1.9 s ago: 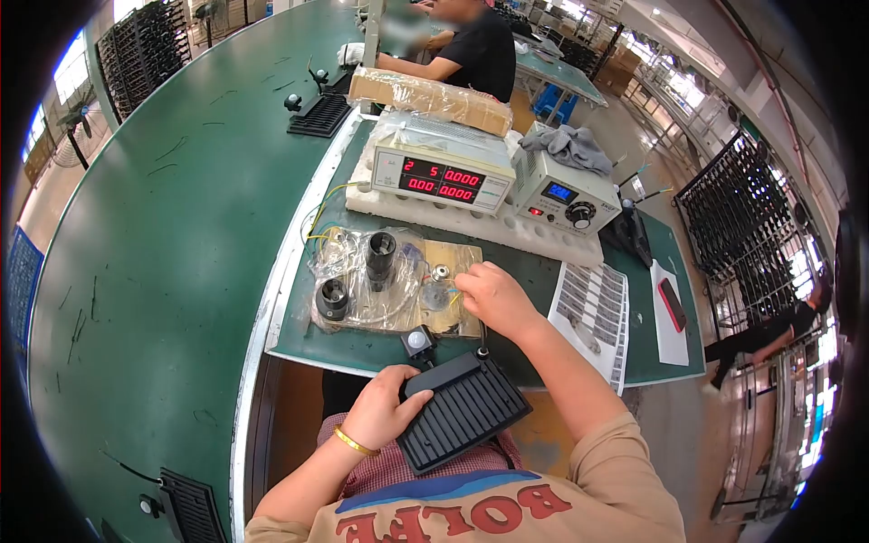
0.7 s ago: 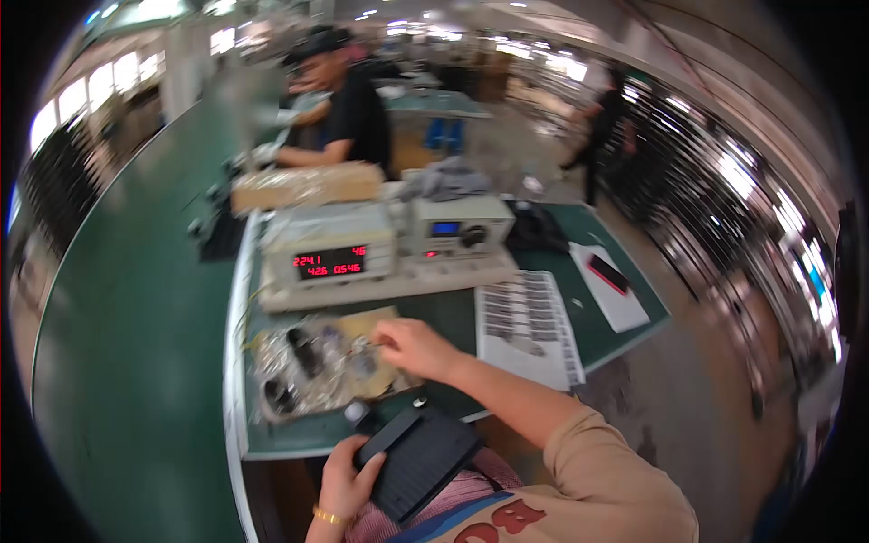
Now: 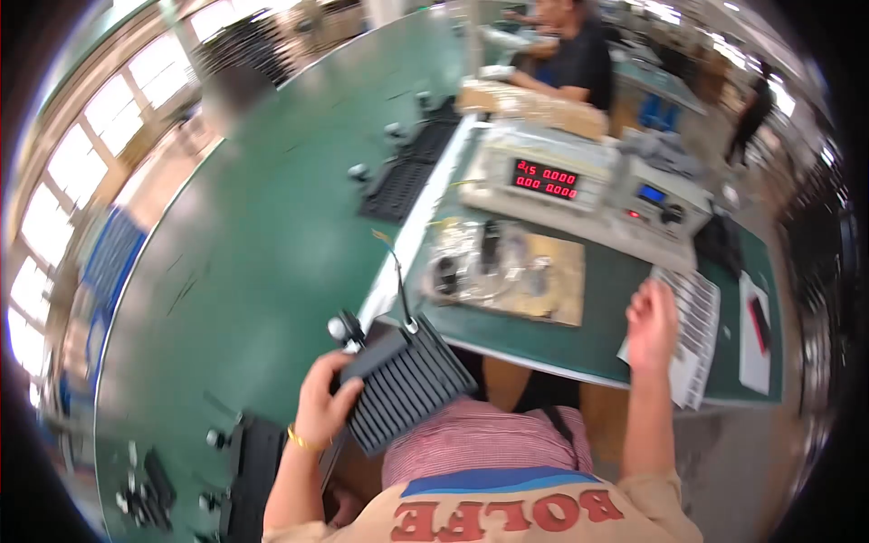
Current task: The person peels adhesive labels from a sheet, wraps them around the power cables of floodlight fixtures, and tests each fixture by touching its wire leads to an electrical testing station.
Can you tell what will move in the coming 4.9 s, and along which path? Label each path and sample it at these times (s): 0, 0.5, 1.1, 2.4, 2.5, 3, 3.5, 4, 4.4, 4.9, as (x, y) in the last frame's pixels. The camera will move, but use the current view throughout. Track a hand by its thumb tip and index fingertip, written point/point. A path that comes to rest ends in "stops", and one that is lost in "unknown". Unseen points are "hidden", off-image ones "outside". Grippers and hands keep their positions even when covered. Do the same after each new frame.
black floodlight with sensor: (403, 384) (293, 388) (402, 184) (367, 236) stops
silver adhesive label: hidden hidden (657, 333) (657, 333) (657, 337) (657, 336) (691, 303) (710, 322) (629, 344) (601, 329)
small metal snips: (671, 340) (671, 340) hidden hidden hidden hidden hidden (746, 348) (689, 354) (659, 354)
left hand: (357, 385)/(348, 361) (259, 399)/(251, 390) (394, 211)/(393, 207) (682, 384)/(698, 363) unknown
right hand: (654, 283)/(649, 284) (607, 323)/(603, 325) (666, 327)/(667, 326) (708, 353)/(712, 358) (707, 353)/(711, 357) (703, 347)/(706, 351) (731, 288)/(729, 306) (744, 318)/(738, 333) (682, 322)/(677, 341) (651, 320)/(645, 337)

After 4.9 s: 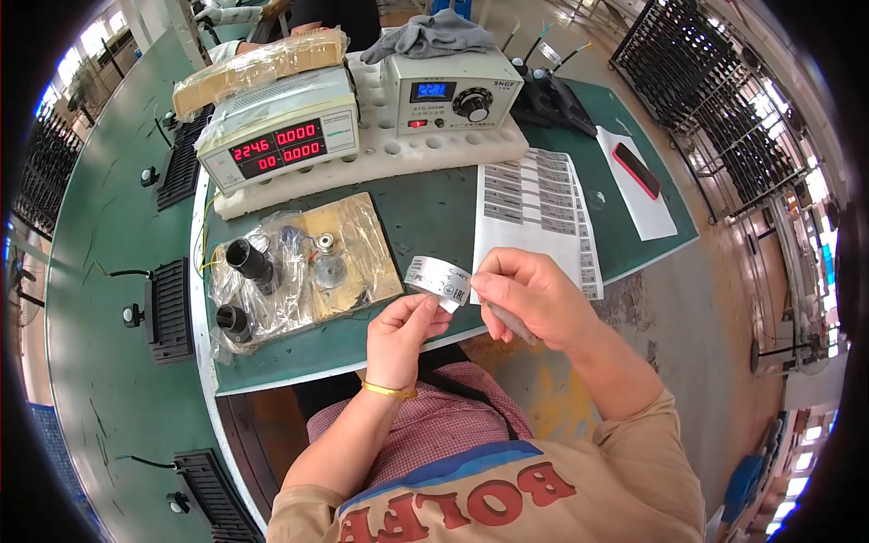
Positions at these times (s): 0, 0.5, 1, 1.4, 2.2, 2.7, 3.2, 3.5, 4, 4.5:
black floodlight with sensor: (170, 311) (170, 311) (170, 311) (170, 311) (170, 311) (170, 311) (170, 311) (170, 311) (170, 311) (177, 330)
silver adhesive label: (436, 280) (424, 299) (420, 308) (419, 305) (414, 304) (413, 305) (413, 304) (414, 304) (399, 303) (339, 293)
small metal snips: (511, 322) (480, 330) (478, 323) (477, 322) (474, 325) (472, 321) (471, 321) (472, 321) (454, 363) (364, 369)
left hand: (428, 303)/(437, 297) (418, 311)/(424, 304) (420, 313)/(424, 306) (421, 312)/(425, 305) (410, 309)/(415, 301) (415, 313)/(420, 304) (417, 312)/(421, 305) (417, 312)/(423, 305) (332, 329)/(336, 307) (168, 361)/(164, 362)
right hand: (477, 279)/(481, 299) (457, 322)/(462, 302) (457, 320)/(463, 306) (458, 317)/(463, 305) (453, 322)/(457, 299) (452, 318)/(457, 302) (455, 316)/(456, 302) (456, 315)/(459, 305) (430, 324)/(424, 329) (334, 335)/(335, 338)

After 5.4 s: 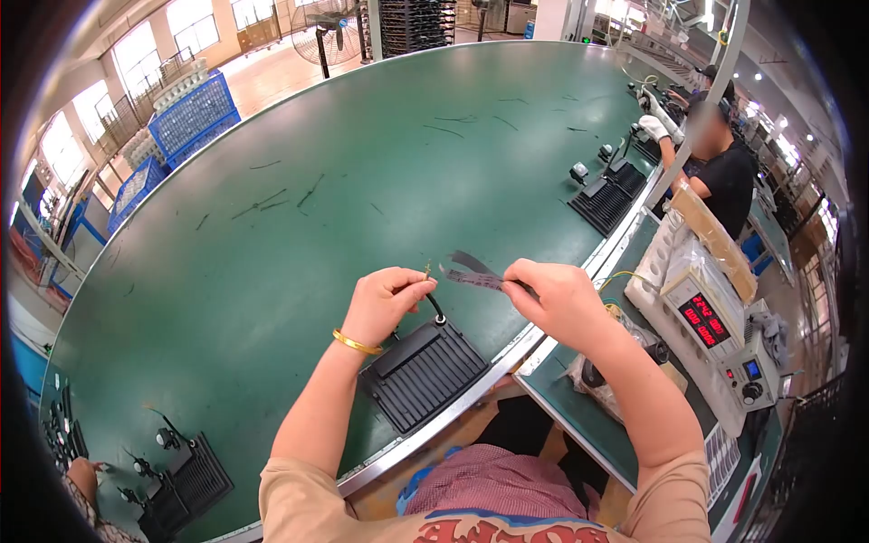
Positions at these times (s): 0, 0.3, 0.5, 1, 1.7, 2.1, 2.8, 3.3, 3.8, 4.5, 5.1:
black floodlight with sensor: (424, 375) (424, 372) (424, 371) (427, 370) (429, 369) (431, 371) (437, 370) stops
silver adhesive label: (471, 274) (452, 270) (444, 278) (451, 298) (456, 297) (456, 297) (462, 292) (465, 292) (468, 288) (470, 286) (460, 288)
small metal snips: (524, 289) (502, 281) hidden hidden hidden hidden hidden hidden hidden hidden hidden
left hand: (426, 286)/(428, 284) (425, 287)/(424, 284) (419, 289)/(420, 282) (416, 299)/(418, 283) (424, 298)/(424, 290) (425, 298)/(424, 292) (442, 308)/(439, 297) (448, 311)/(436, 305) (451, 304)/(441, 302) (453, 297)/(446, 297) (445, 299)/(439, 300)
right hand: (510, 288)/(516, 284) (487, 279)/(495, 276) (480, 285)/(487, 282) (481, 294)/(489, 291) (483, 285)/(488, 283) (483, 285)/(488, 282) (485, 278)/(491, 275) (488, 275)/(493, 274) (490, 274)/(498, 273) (490, 272)/(493, 270) (530, 240)/(536, 224)

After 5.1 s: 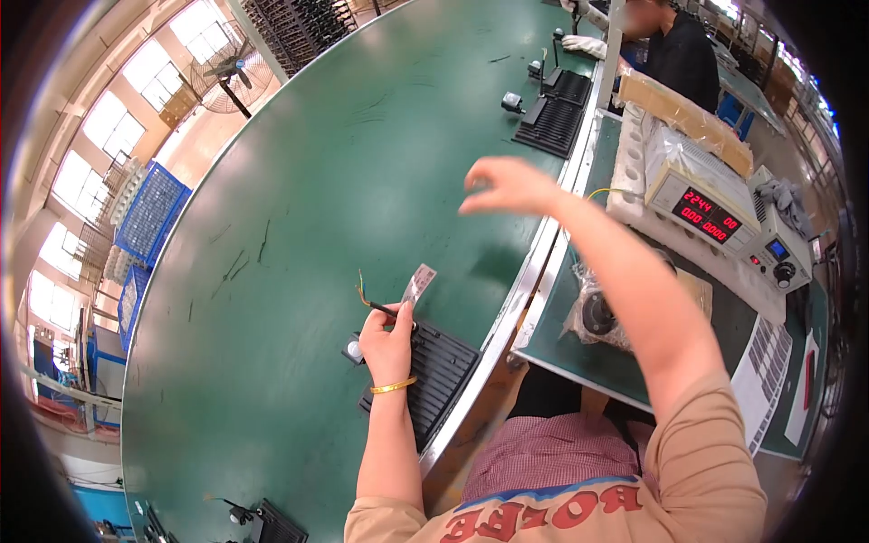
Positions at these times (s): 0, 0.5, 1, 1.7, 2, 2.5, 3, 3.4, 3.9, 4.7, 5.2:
black floodlight with sensor: (432, 379) (418, 387) (389, 442) outside (707, 480) (677, 433) (670, 428) (674, 426) (676, 427) (426, 484) (159, 527)
silver adhesive label: (418, 285) (408, 288) hidden hidden hidden (751, 379) (742, 368) (743, 367) (744, 368) (424, 381) (153, 513)
left hand: (406, 304)/(403, 305) (404, 304)/(401, 307) (371, 376)/(349, 370) (472, 437)/(454, 400) (622, 455)/(627, 415) (634, 427)/(635, 391) (635, 425)/(635, 390) (638, 424)/(635, 391) (638, 424)/(635, 390) (417, 419)/(400, 394) (193, 473)/(193, 483)
right hand: (466, 207)/(471, 185) (418, 263)/(421, 254) (362, 307)/(363, 305) (568, 308)/(607, 302) (725, 368)/(731, 351) (697, 326)/(698, 326) (692, 325)/(693, 322) (693, 325)/(694, 321) (693, 324)/(694, 319) (668, 374)/(664, 370) (593, 429)/(587, 422)

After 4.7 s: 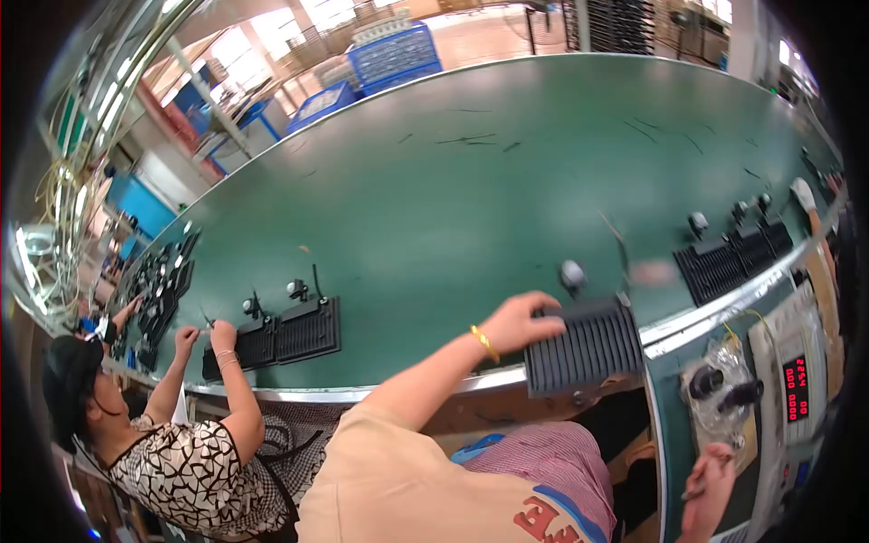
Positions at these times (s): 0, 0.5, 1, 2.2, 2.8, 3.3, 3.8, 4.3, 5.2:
black floodlight with sensor: (581, 348) (244, 230) stops
black floodlight with sensor: (308, 330) (308, 330) (308, 330) (599, 472) (594, 514) (610, 525) (637, 518) (651, 519) (680, 507)
silver adhesive label: (652, 273) (223, 224) hidden hidden hidden hidden hidden hidden hidden
small metal snips: hidden hidden hidden (761, 480) (760, 516) hidden (760, 503) hidden hidden
left hand: (560, 329)/(556, 308) (299, 229)/(287, 237) (576, 202)/(569, 220) (653, 470)/(670, 452) (649, 510)/(664, 497) (652, 514)/(665, 501) (657, 498)/(672, 481) (657, 495)/(672, 478) (671, 487)/(683, 466)
right hand: (711, 454)/(711, 450) (640, 452)/(639, 445) (647, 477)/(638, 489) (758, 464)/(759, 444) (749, 517)/(741, 506) (752, 526)/(746, 523) (752, 490)/(753, 491) (743, 473)/(744, 474) (734, 457)/(731, 461)

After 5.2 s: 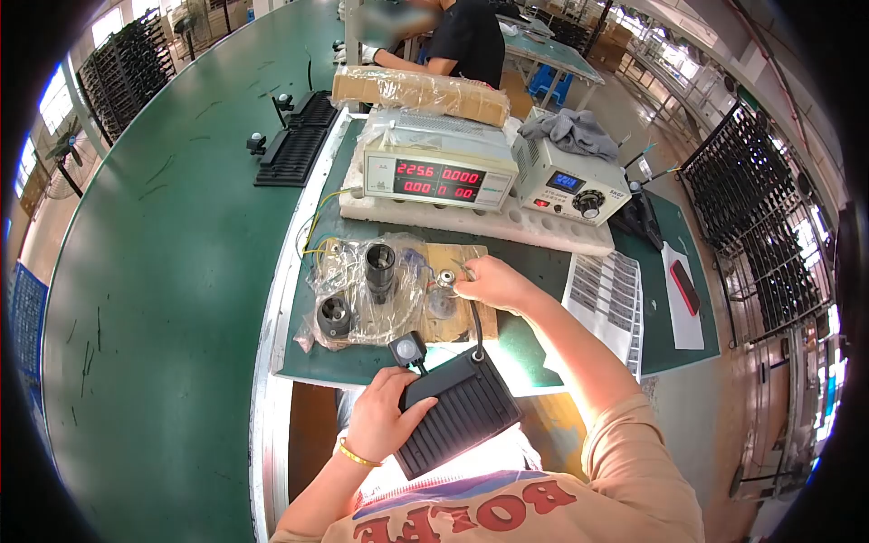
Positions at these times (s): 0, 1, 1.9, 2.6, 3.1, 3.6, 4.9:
black floodlight with sensor: (456, 413) (398, 431) (277, 187) stops
black floodlight with sensor: hidden hidden hidden (276, 374) (497, 455) (490, 444) (461, 419)
small metal snips: hidden (500, 296) (501, 336) (499, 327) hidden hidden hidden
left hand: (432, 402)/(415, 379) (359, 455)/(337, 429) (181, 380)/(179, 376) (236, 372)/(224, 361) (443, 429)/(428, 402) (447, 425)/(435, 401) (439, 405)/(424, 384)
right hand: (459, 291)/(466, 291) (475, 292)/(456, 264) (485, 325)/(483, 339) (480, 327)/(465, 325) (486, 364)/(494, 349) (508, 344)/(510, 326) (469, 294)/(476, 291)

